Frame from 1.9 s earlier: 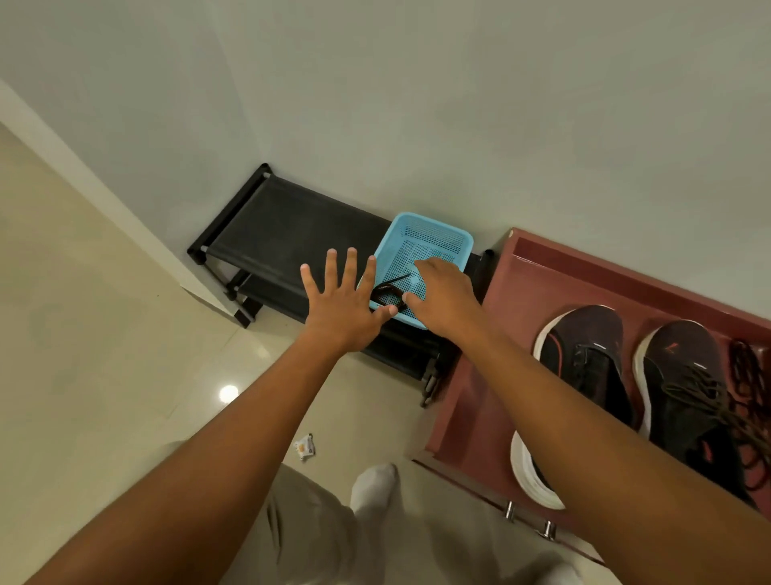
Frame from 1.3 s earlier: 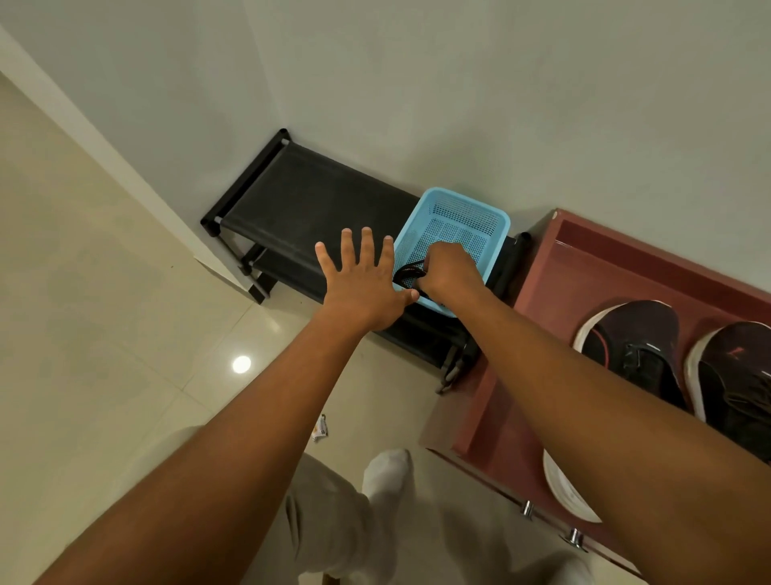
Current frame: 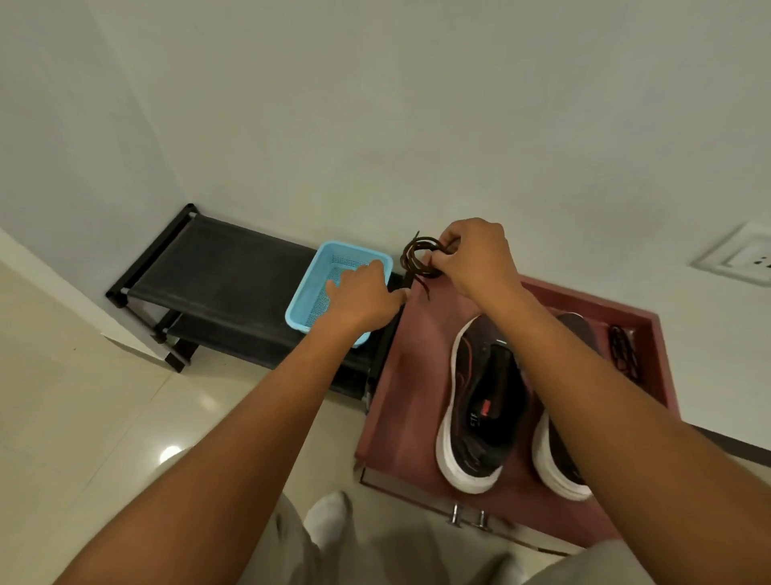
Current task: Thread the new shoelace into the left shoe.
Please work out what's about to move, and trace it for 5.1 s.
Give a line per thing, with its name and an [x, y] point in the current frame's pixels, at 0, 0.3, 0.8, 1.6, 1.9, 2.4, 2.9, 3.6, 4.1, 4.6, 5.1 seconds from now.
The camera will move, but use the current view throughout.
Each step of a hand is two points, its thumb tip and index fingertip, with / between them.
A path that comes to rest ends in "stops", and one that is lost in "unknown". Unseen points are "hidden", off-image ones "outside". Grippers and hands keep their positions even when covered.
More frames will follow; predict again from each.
brown shoelace: [420, 257] [502, 285] [515, 323] [532, 318] [526, 343] [521, 406] [521, 431] [518, 455] [512, 449] [508, 442] [507, 443]
dark sneaker with white sole: [484, 404] [484, 404] [484, 404] [484, 404] [484, 404] [489, 398] [486, 401] [468, 413] [464, 408] stops
left hand: [408, 285]/[378, 266] [456, 281]/[468, 284] [497, 307]/[501, 304] [517, 318]/[512, 310] [520, 329]/[515, 320] [494, 371]/[483, 359] [476, 373]/[475, 371] [465, 383]/[457, 375] [487, 382]/[464, 339] stops
right hand: [428, 255]/[439, 252] [517, 286]/[519, 285] [525, 327]/[531, 326] [543, 300]/[539, 308] [543, 298]/[535, 308] [538, 355]/[543, 372] [512, 383]/[527, 387] [524, 371]/[523, 387] [523, 366]/[515, 374] [520, 367]/[513, 372] [512, 368]/[506, 372]

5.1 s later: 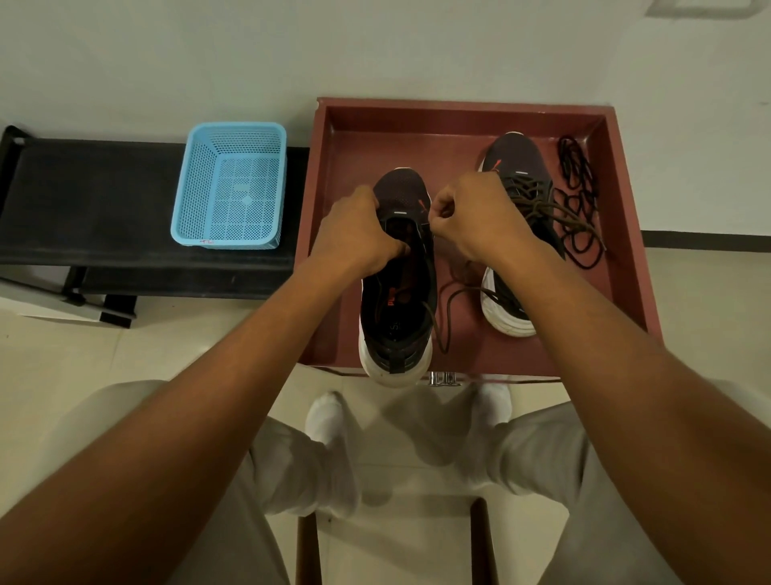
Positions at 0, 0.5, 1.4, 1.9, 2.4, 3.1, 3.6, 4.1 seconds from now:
brown shoelace: [449, 302] [449, 301] [447, 298] [449, 297] [446, 284] [402, 192] [392, 218] [411, 229]
left hand: [409, 248]/[376, 203] [410, 238]/[382, 204] [415, 233]/[413, 232] [417, 231]/[406, 228] [392, 213]/[384, 222] [372, 151]/[379, 156] [336, 133]/[338, 143] [405, 224]/[409, 212]
right hand: [439, 219]/[433, 226] [430, 220]/[425, 221] [433, 222]/[427, 222] [433, 225]/[427, 218] [445, 220]/[423, 220] [411, 233]/[430, 230] [420, 236]/[434, 237] [419, 234]/[431, 239]

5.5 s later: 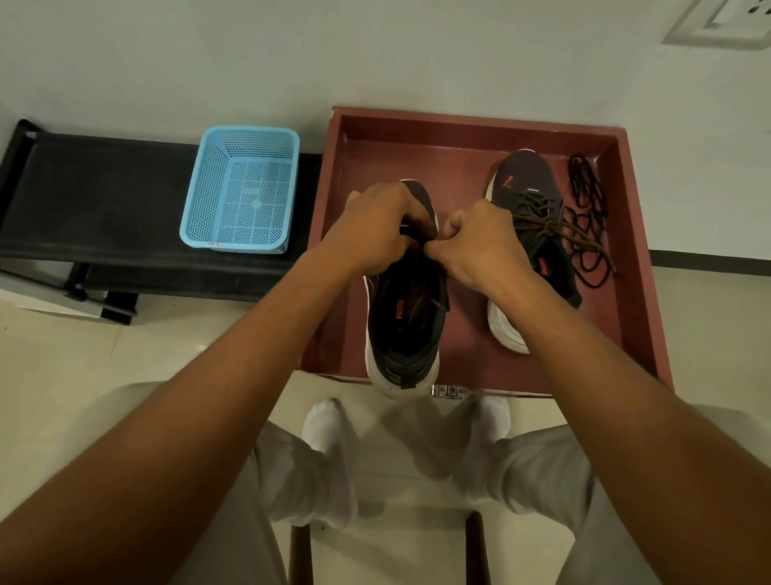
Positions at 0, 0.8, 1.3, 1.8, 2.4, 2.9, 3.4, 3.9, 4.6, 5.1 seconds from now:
brown shoelace: [422, 241] [422, 246] [393, 192] [362, 214] [419, 236] [406, 221] [442, 252] [449, 204] [426, 224] [426, 228]
left hand: [412, 238]/[436, 228] [412, 242]/[426, 241] [377, 184]/[374, 183] [371, 167]/[372, 166] [412, 231]/[410, 227] [382, 187]/[377, 187] [395, 195]/[389, 196] [399, 199]/[393, 197] [398, 188]/[391, 192] [389, 145]/[407, 157]
right hand: [431, 248]/[440, 253] [432, 249]/[438, 254] [432, 248]/[438, 253] [431, 248]/[436, 251] [432, 248]/[439, 252] [420, 249]/[437, 255] [446, 247]/[438, 244] [478, 138]/[467, 125] [451, 240]/[432, 232] [443, 209]/[441, 210]

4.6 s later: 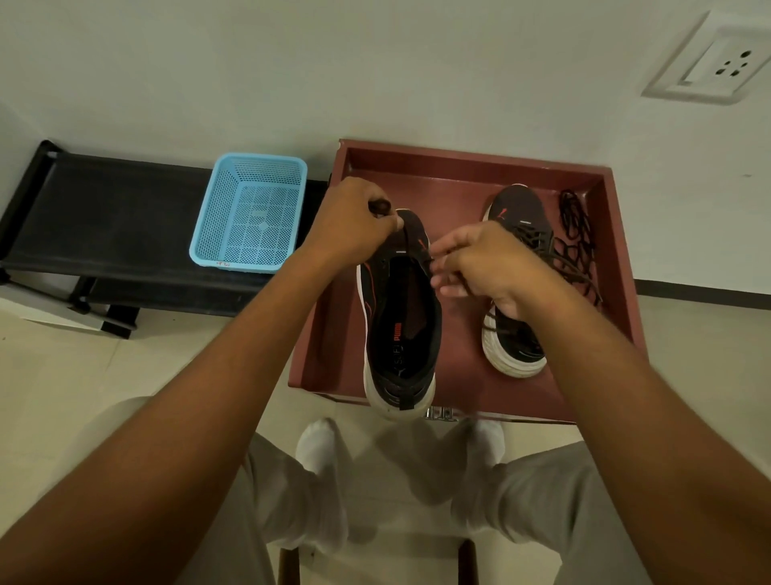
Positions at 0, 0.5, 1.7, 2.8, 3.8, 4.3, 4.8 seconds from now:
brown shoelace: [424, 251] [424, 255] [413, 181] [437, 245] [430, 280] [420, 210] [433, 215]
left hand: [399, 217]/[392, 220] [392, 179]/[408, 190] [389, 211]/[402, 194] [389, 191]/[385, 170] [376, 273]/[384, 266] [381, 270]/[384, 269] [384, 273]/[384, 266]
right hand: [447, 267]/[430, 258] [440, 238]/[438, 239] [505, 150]/[496, 147] [457, 207]/[450, 188] [415, 265]/[402, 254] [404, 266]/[396, 258] [403, 260]/[398, 256]

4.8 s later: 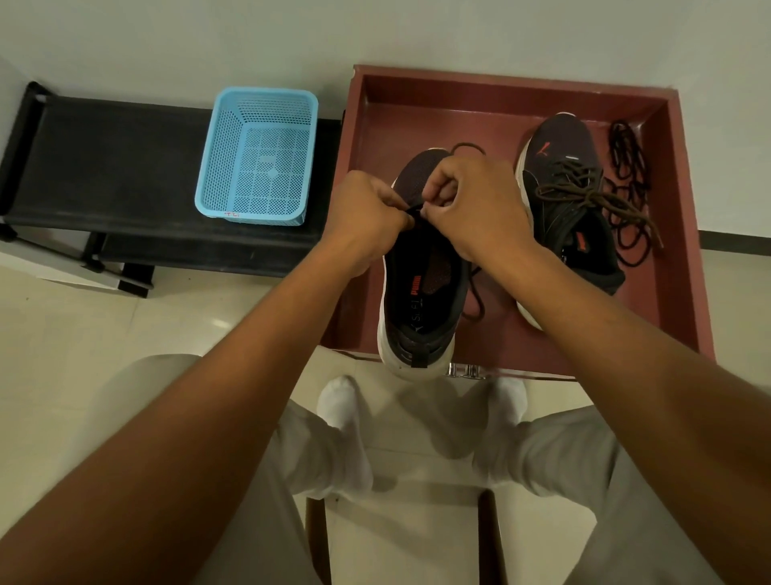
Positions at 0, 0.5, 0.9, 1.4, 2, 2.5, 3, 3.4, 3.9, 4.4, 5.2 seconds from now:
brown shoelace: [467, 148] [475, 153] [482, 158] [477, 156] stops
left hand: [409, 220]/[408, 212] [411, 222]/[410, 210] [413, 222]/[412, 209] [386, 216]/[404, 215] [386, 220]/[404, 218] [377, 214]/[402, 217] [381, 214]/[403, 219] [381, 213]/[404, 217] [381, 212]/[402, 218] [391, 212]/[402, 215] [408, 197]/[403, 212]
right hand: [431, 205]/[425, 199] [426, 209]/[429, 201] [429, 209]/[430, 206] [429, 208]/[424, 199] [425, 211]/[418, 204] [430, 219]/[421, 207] [434, 220]/[424, 216] [432, 218]/[424, 211] [438, 222]/[435, 216] [430, 216]/[429, 221] [426, 225]/[430, 212]

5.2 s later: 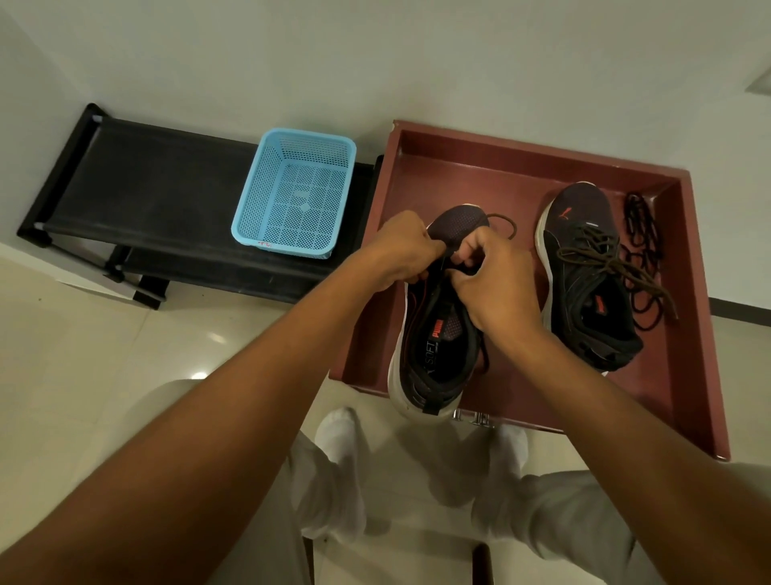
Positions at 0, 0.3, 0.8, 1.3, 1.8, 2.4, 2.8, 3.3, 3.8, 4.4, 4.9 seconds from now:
brown shoelace: [502, 221] [425, 233] [446, 252] [413, 221] [354, 216] [412, 212] [440, 230] [414, 205] [415, 214] [458, 255] [458, 255]
left hand: [436, 246]/[431, 260] [401, 201]/[404, 218] [433, 248]/[451, 238] [367, 188]/[376, 191] [437, 250]/[450, 244] [378, 199]/[391, 186] [449, 250]/[445, 251] [407, 197]/[412, 200] [407, 202]/[413, 205] [435, 249]/[434, 245] [430, 245]/[426, 250]
right hand: [452, 274]/[458, 263] [455, 276]/[462, 264] [462, 273]/[470, 262] [482, 279]/[481, 265] [476, 278]/[481, 266] [478, 278]/[484, 268] [474, 279]/[487, 266] [468, 277]/[481, 259] [481, 256]/[488, 268] [487, 279]/[490, 259] [499, 265]/[502, 275]

